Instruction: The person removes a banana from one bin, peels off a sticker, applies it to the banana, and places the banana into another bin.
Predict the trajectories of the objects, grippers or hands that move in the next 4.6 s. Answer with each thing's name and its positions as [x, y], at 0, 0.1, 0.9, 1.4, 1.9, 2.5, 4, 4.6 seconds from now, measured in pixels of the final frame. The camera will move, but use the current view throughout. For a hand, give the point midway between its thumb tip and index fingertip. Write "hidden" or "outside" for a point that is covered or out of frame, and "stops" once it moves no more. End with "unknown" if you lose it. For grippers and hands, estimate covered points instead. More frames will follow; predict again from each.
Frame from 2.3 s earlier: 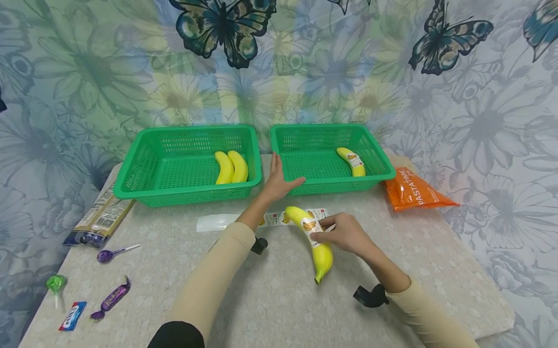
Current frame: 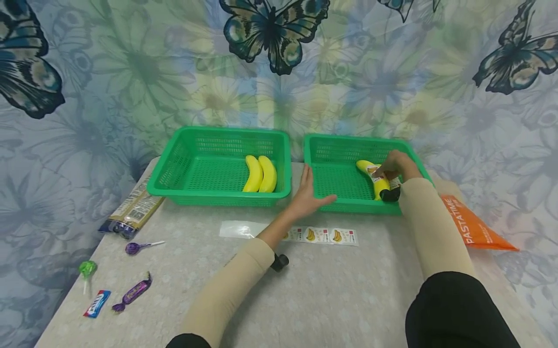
right hand: [371, 173] [371, 173] [372, 177] [372, 171] [370, 170] [358, 176] [341, 192] [299, 188]

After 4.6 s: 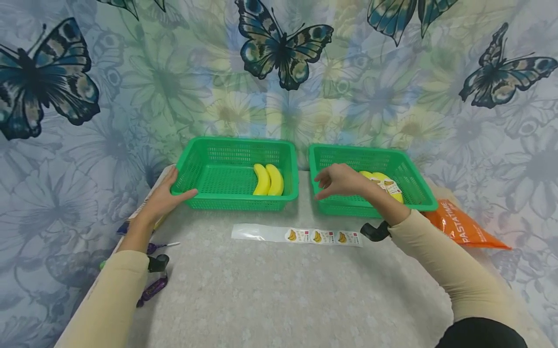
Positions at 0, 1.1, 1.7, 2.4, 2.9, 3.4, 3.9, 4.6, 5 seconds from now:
yellow banana: [262, 180] [262, 180] [262, 180] [262, 180] [261, 184] [261, 185] [264, 179] [275, 172] [287, 174]
right hand: [308, 189] [259, 161] [252, 157] [252, 172] [250, 174] [251, 177] [254, 170] [266, 162] [278, 164]

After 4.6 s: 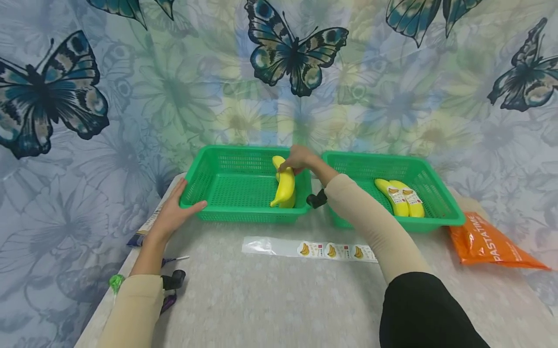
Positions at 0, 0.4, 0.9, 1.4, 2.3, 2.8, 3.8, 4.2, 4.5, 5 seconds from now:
yellow banana: [286, 182] [300, 185] [315, 203] [327, 242] [328, 297] stops
right hand: [277, 171] [290, 173] [304, 191] [311, 225] [316, 278] stops

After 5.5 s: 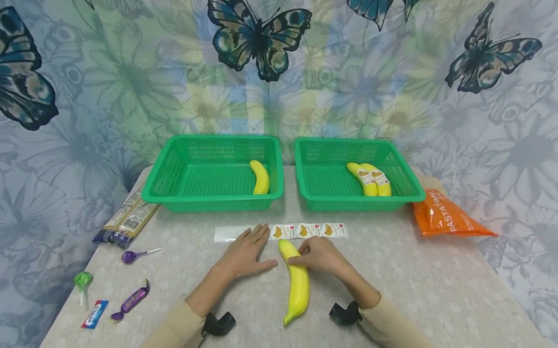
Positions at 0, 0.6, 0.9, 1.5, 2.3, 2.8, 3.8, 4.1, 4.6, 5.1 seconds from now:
white sticker with banana picture: [283, 231] [283, 231] [283, 231] [276, 232] [277, 234] [285, 232] [303, 233] [305, 234] [309, 238] [308, 254]
right hand: [287, 259] [280, 233] [273, 230] [267, 233] [269, 230] [278, 227] [298, 222] [300, 223] [305, 227] [302, 243]

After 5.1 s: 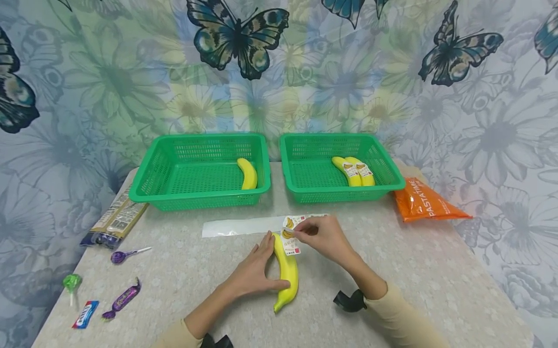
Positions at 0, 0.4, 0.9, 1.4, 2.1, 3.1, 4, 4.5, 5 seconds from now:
white sticker with banana picture: [290, 242] [285, 254] stops
right hand: [287, 234] [281, 246] stops

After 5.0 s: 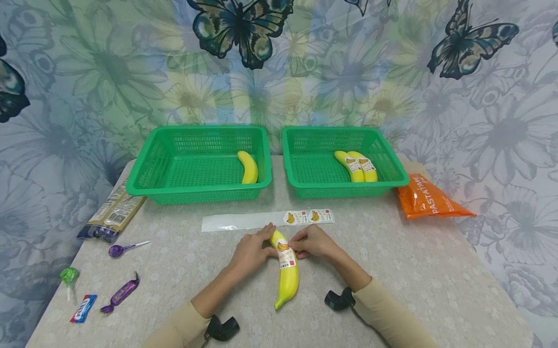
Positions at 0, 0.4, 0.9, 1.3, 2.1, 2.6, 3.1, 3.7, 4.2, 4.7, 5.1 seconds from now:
yellow banana: [289, 268] [290, 268] [289, 268] [289, 267] [288, 269] [288, 269] [289, 269] [289, 270] [292, 267] [319, 254] [343, 215]
white sticker with banana picture: [286, 254] [287, 254] [287, 255] [286, 255] [285, 256] [286, 258] [286, 257] [286, 257] [288, 254] [314, 242] [337, 203]
left hand: [271, 238] [271, 239] [272, 239] [269, 237] [276, 224] [289, 186] [294, 169] stops
right hand: [282, 246] [284, 252] [284, 250] [279, 248] [279, 250] [279, 251] [278, 252] [277, 252] [281, 250] [306, 237] [330, 198]

